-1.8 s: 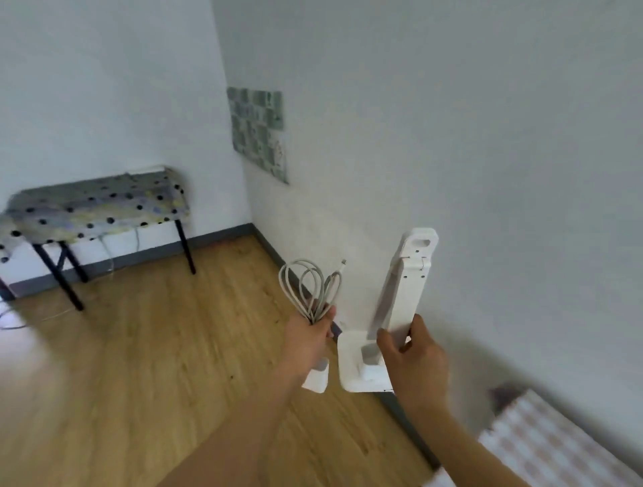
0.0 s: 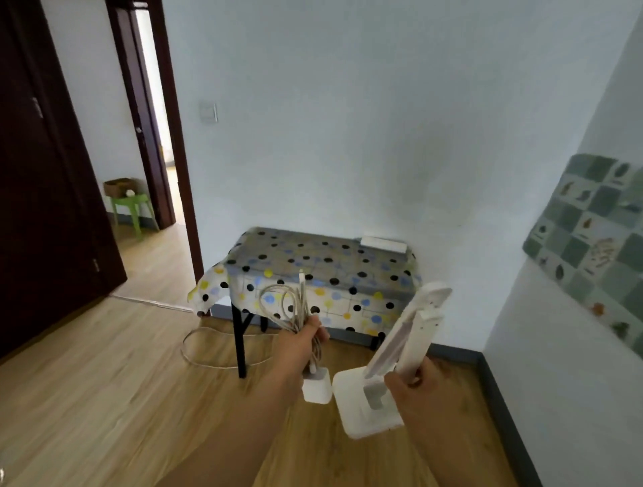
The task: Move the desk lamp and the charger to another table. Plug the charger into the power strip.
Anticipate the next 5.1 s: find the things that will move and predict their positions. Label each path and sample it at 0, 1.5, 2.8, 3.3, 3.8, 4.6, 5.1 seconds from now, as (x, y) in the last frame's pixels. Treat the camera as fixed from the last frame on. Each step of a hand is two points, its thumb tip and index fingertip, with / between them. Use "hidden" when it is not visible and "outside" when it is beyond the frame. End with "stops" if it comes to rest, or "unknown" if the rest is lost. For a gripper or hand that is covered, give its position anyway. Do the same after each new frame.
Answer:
white folding desk lamp: (392, 362) (328, 210) (317, 219) stops
white charger with cable: (301, 331) (300, 209) (301, 223) (331, 240) (353, 239) (358, 229) (361, 229)
left hand: (315, 315)/(326, 335) (308, 209)/(308, 206) (308, 222)/(307, 220) (335, 234)/(335, 235) (352, 233)/(352, 238) (356, 238)/(355, 241) (363, 228)/(361, 228)
right hand: (384, 354)/(400, 363) (329, 209)/(330, 206) (331, 226)/(329, 224) (342, 236)/(343, 239) (362, 249)/(364, 249) (376, 218)/(375, 220) (376, 226)/(376, 230)

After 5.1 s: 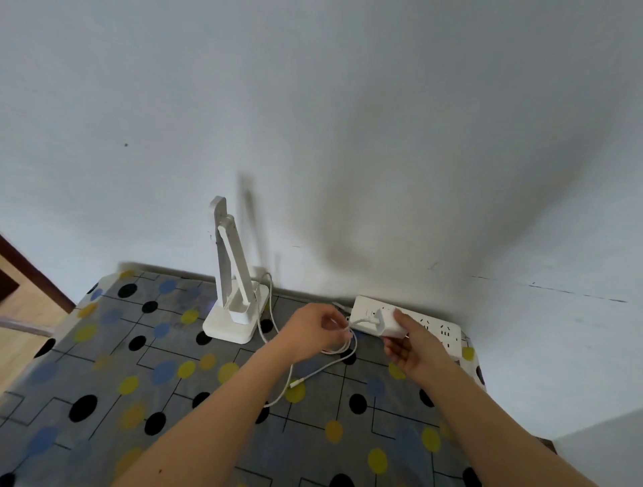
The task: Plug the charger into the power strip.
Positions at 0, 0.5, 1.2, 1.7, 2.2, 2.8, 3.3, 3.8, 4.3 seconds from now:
left hand: (352, 334)/(348, 329) (354, 294)/(359, 301) (330, 339)/(315, 309) (338, 324)/(329, 329) (345, 296)/(349, 297) (364, 300)/(367, 297) (364, 304)/(368, 303) (359, 310)/(361, 305) (324, 337)/(315, 335)
right hand: (390, 313)/(389, 328) (357, 338)/(368, 309) (424, 308)/(422, 308) (426, 298)/(434, 315) (414, 290)/(423, 301) (409, 295)/(420, 307) (392, 306)/(413, 306) (387, 312)/(407, 311) (390, 310)/(410, 314)

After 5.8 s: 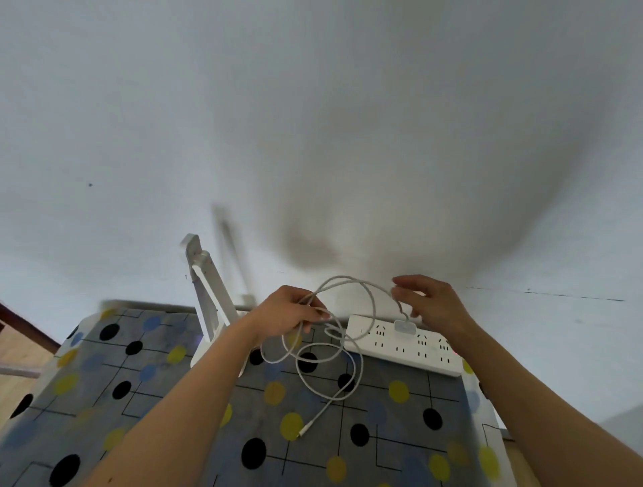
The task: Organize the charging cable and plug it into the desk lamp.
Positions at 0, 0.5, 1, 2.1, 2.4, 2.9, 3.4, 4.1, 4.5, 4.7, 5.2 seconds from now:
white charger with cable: (340, 326) (362, 318) (362, 313) (362, 312) (362, 312) (369, 318) (362, 318) (377, 289) (395, 307) (397, 319) (400, 327)
left hand: (321, 316)/(325, 318) (345, 279)/(350, 284) (311, 267)/(315, 264) (333, 288)/(331, 305) (321, 313)/(323, 326) (304, 267)/(311, 290) (343, 291)/(340, 290) (401, 327)/(395, 293) (386, 326)/(381, 317) (364, 279)/(365, 300) (343, 306)/(339, 311)
right hand: (392, 288)/(391, 277) (365, 281)/(372, 280) (417, 247)/(414, 261) (434, 258)/(430, 269) (443, 259)/(436, 271) (442, 271)/(435, 280) (402, 286)/(402, 291) (395, 259)/(399, 274) (442, 282)/(445, 285) (457, 295)/(459, 293) (451, 318)/(456, 317)

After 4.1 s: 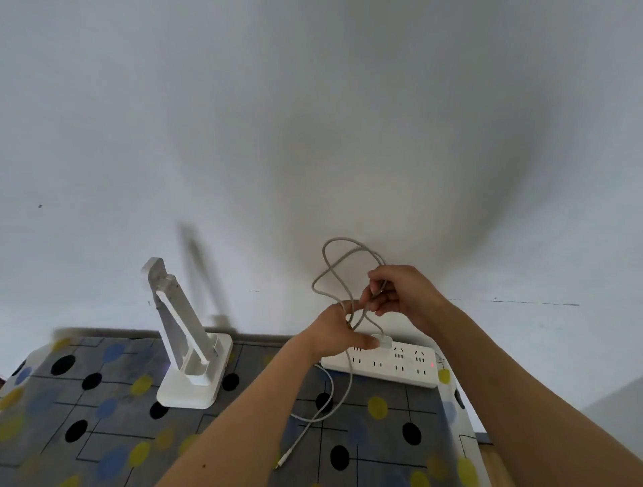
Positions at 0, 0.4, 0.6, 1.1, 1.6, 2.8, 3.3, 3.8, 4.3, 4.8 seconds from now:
white charger with cable: (352, 306) (370, 323) (373, 335) (377, 342) (375, 348) (372, 358) (364, 376) (352, 397) (334, 394) (310, 387)
left hand: (377, 343)/(370, 308) (362, 343)/(358, 333) (339, 295)/(341, 316) (320, 322)/(316, 328) (312, 329)/(312, 337) (298, 329)/(300, 329) (326, 386)/(316, 389) (317, 412)/(306, 409) (297, 350)/(298, 349) (263, 318)/(268, 321)
right hand: (368, 275)/(373, 291) (415, 296)/(417, 298) (430, 307)/(431, 305) (426, 329)/(430, 329) (423, 333)/(425, 341) (437, 318)/(433, 316) (380, 309)/(376, 311) (349, 368)/(345, 370) (345, 385)/(335, 384) (306, 353)/(305, 362)

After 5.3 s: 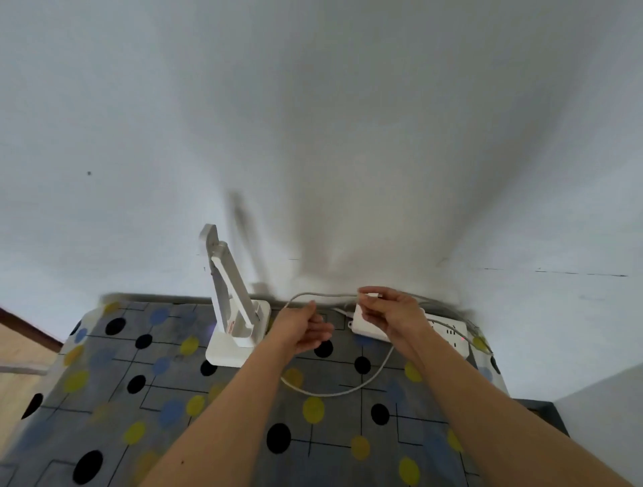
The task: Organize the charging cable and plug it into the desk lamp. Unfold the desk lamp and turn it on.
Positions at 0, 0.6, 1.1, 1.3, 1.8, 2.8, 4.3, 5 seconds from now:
white folding desk lamp: (232, 301) (232, 293) (226, 292) (202, 291) (149, 301) (162, 278) (202, 301) (203, 314)
white charger with cable: (372, 374) (330, 405) (328, 418) (322, 448) (278, 396) (279, 377) (352, 449) (410, 365)
left hand: (314, 302)/(323, 319) (253, 317)/(238, 313) (246, 298)/(248, 310) (222, 289)/(229, 293) (151, 281)/(166, 286) (183, 252)/(181, 268) (234, 292)/(219, 298) (412, 390)/(386, 374)
right hand: (358, 300)/(357, 293) (312, 287)/(303, 280) (289, 305)/(285, 301) (277, 307)/(274, 309) (239, 305)/(240, 321) (249, 308)/(250, 328) (310, 323)/(301, 326) (415, 320)/(404, 314)

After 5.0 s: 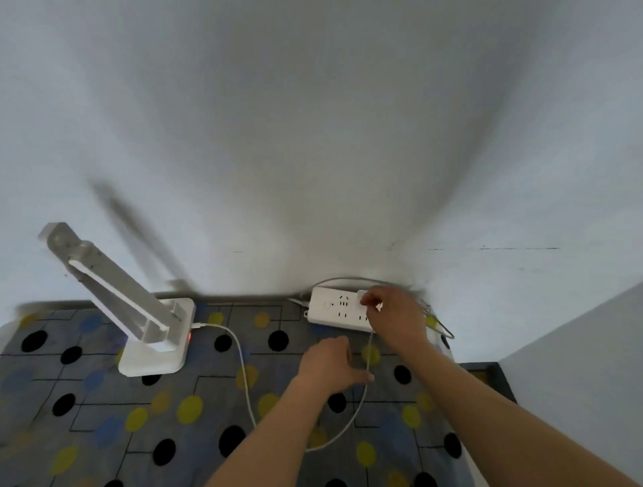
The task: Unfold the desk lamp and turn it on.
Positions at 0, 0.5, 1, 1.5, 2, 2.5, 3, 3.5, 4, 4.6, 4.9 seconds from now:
white charger with cable: (368, 351) (367, 328) (354, 293) (363, 288) (363, 297) (367, 296) (369, 295) (370, 300) stops
white power strip: (352, 310) (352, 310) (352, 310) (352, 310) (352, 310) (372, 311) (371, 314) stops
left hand: (371, 375)/(345, 361) (370, 377)/(357, 371) (335, 337)/(329, 339) (296, 279)/(292, 292) (296, 295)/(285, 305) (317, 300)/(321, 286) (321, 300)/(319, 282) (316, 284)/(308, 294) (307, 295)/(312, 292) (321, 291)/(312, 297) (319, 290)/(309, 296)
right hand: (372, 306)/(361, 300) (397, 303)/(393, 304) (402, 260)/(403, 260) (409, 277)/(407, 276) (400, 295)/(399, 292) (406, 292)/(405, 298) (414, 281)/(412, 285) (420, 297)/(417, 301) (419, 307)/(421, 315) (434, 291)/(429, 293) (427, 299)/(425, 301)

